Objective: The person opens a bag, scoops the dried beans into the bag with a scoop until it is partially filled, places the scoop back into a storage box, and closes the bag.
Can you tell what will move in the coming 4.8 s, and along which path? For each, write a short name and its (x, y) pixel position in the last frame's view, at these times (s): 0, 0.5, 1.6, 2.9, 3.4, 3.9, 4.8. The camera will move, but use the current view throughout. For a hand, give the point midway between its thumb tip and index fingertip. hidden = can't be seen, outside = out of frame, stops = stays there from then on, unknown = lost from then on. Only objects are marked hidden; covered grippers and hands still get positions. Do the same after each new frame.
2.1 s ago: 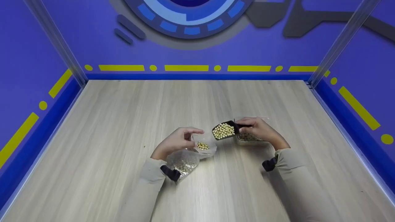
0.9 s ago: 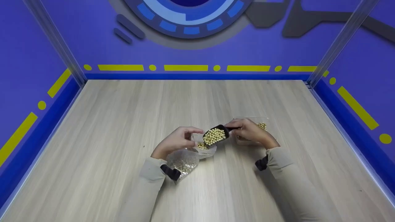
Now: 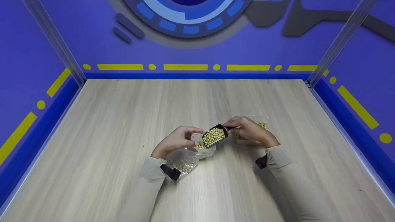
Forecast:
black plastic scoop: (216, 134) (215, 134) (216, 134) (215, 131) (215, 130) (216, 127) (225, 122)
left hand: (202, 141) (202, 140) (202, 141) (200, 138) (199, 135) stops
right hand: (228, 131) (227, 131) (227, 130) (226, 128) (226, 126) (227, 125) (239, 121)

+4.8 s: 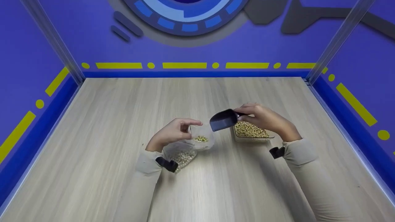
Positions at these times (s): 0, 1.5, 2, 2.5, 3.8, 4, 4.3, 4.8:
black plastic scoop: (225, 120) (263, 120) (265, 125) (264, 127) (252, 126) stops
right hand: (238, 118) (272, 119) (273, 125) (271, 127) (260, 127) stops

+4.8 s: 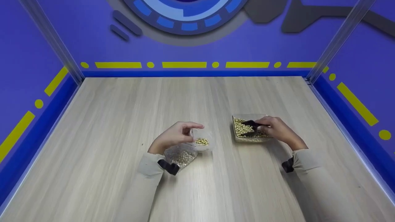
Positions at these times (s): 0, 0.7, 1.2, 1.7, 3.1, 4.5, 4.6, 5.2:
black plastic scoop: (249, 127) (250, 127) (250, 127) (250, 127) (250, 124) (231, 123) (229, 124) (221, 127)
right hand: (258, 127) (259, 127) (261, 127) (262, 126) (263, 125) (244, 122) (242, 122) (234, 124)

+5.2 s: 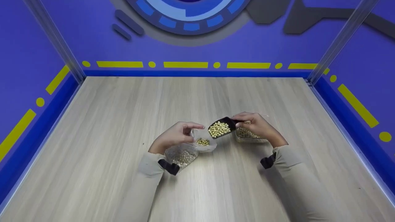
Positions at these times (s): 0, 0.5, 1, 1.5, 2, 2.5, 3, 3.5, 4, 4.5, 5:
black plastic scoop: (222, 127) (218, 129) (217, 129) (216, 129) (216, 129) (215, 129) (216, 128) (216, 128) (216, 128) (219, 126) (229, 121)
right hand: (235, 125) (231, 126) (230, 126) (229, 126) (229, 126) (228, 125) (228, 125) (228, 124) (228, 125) (232, 123) (242, 119)

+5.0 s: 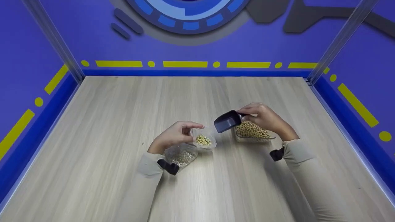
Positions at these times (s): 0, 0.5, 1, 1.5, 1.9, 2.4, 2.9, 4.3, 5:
black plastic scoop: (228, 121) (241, 116) (252, 115) (260, 116) (264, 118) (266, 119) (264, 121) (256, 124) (252, 126)
right hand: (241, 119) (254, 115) (262, 113) (269, 115) (273, 116) (275, 117) (273, 119) (266, 122) (260, 126)

